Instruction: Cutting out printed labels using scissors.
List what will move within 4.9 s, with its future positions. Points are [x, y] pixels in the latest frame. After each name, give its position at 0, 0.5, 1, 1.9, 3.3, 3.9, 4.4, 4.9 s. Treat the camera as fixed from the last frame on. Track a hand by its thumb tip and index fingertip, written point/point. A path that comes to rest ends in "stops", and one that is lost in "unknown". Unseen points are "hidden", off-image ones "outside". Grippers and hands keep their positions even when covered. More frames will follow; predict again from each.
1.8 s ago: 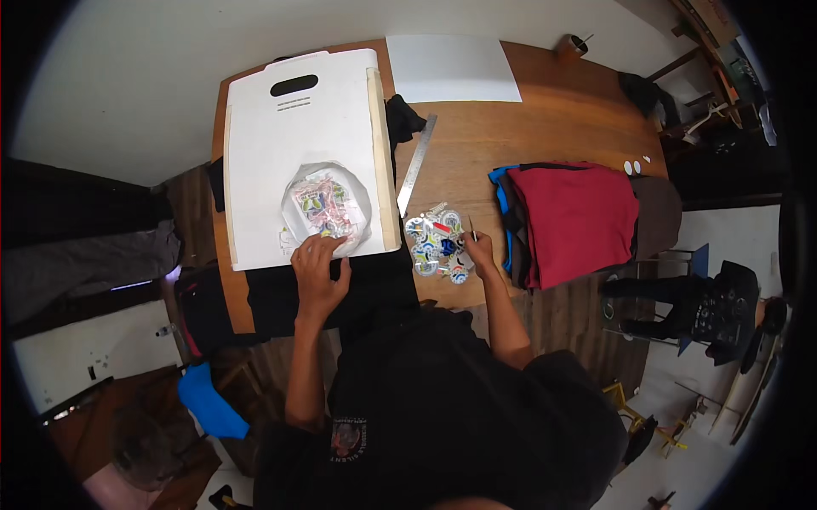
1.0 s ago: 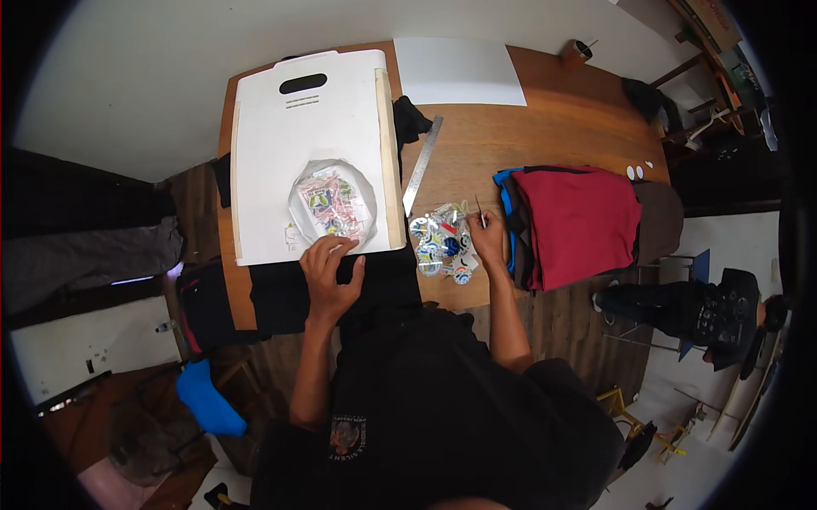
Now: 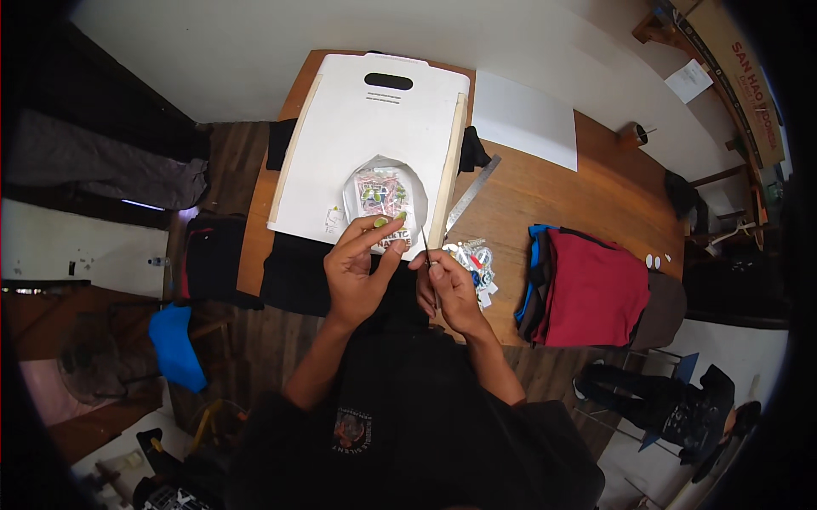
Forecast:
green and white printed label: [391, 232] [392, 233] [391, 237] [393, 238] [396, 241] [414, 244] [424, 243] [405, 246]
left hand: [395, 239]/[392, 214] [394, 245]/[393, 218] [395, 247]/[393, 220] [397, 248]/[393, 220] [395, 247]/[393, 224] [412, 251]/[411, 226] [423, 250]/[423, 226] [404, 252]/[401, 227]

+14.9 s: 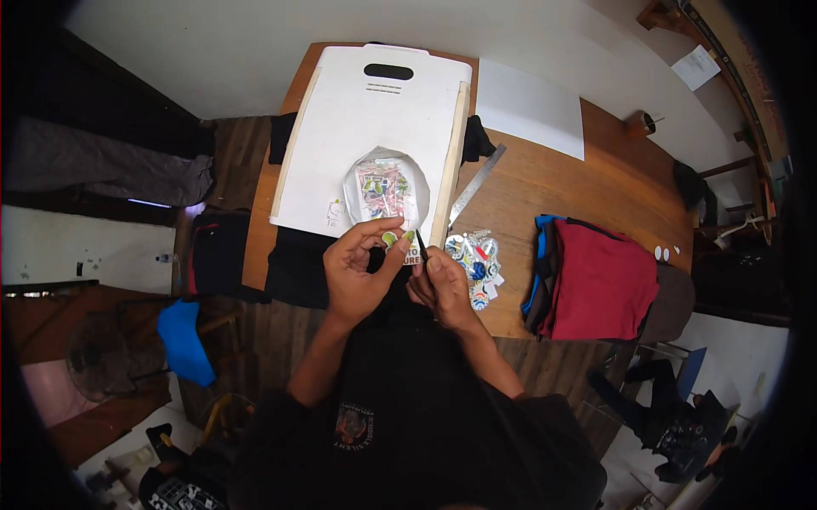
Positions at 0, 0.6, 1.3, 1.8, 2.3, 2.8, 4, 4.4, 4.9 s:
black thread snips: [423, 251] [443, 237] [456, 240] [452, 240] [417, 257] stops
green and white printed label: [403, 246] [402, 246] [406, 241] [404, 240] [387, 230] [389, 231] hidden [392, 234] [392, 233]
left hand: [399, 240]/[393, 213] [401, 241]/[393, 205] [406, 254]/[391, 241] [402, 246]/[404, 228] [391, 237]/[387, 214] [391, 237]/[386, 212] unknown
right hand: [430, 255]/[409, 270] [421, 242]/[412, 244] [421, 234]/[417, 238] [419, 239]/[415, 238] [422, 258]/[397, 259] stops

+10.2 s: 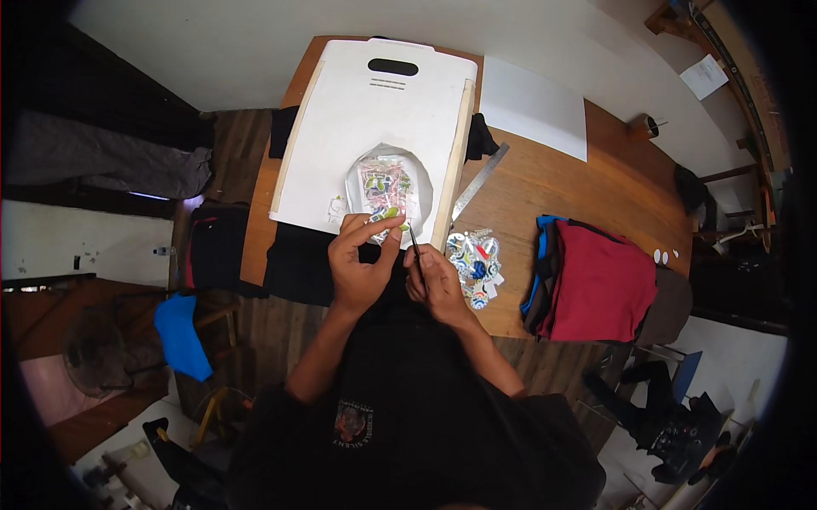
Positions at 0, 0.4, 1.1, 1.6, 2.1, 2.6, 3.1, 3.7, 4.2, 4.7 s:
black thread snips: [416, 252] [416, 250] [442, 220] [444, 216] [422, 245] [417, 250] [414, 249] [414, 245] [412, 245] hidden
green and white printed label: [388, 224] [387, 224] [402, 237] [405, 226] [394, 215] stops
left hand: [391, 226]/[394, 212] [390, 227]/[393, 213] [403, 239]/[389, 232] [397, 230]/[397, 216] [395, 224]/[386, 199] stops
right hand: [420, 251]/[400, 260] [422, 249]/[400, 259] [411, 221]/[410, 222] [417, 217]/[414, 223] [426, 243]/[404, 251] [422, 251]/[402, 262] [419, 249]/[397, 259] stops

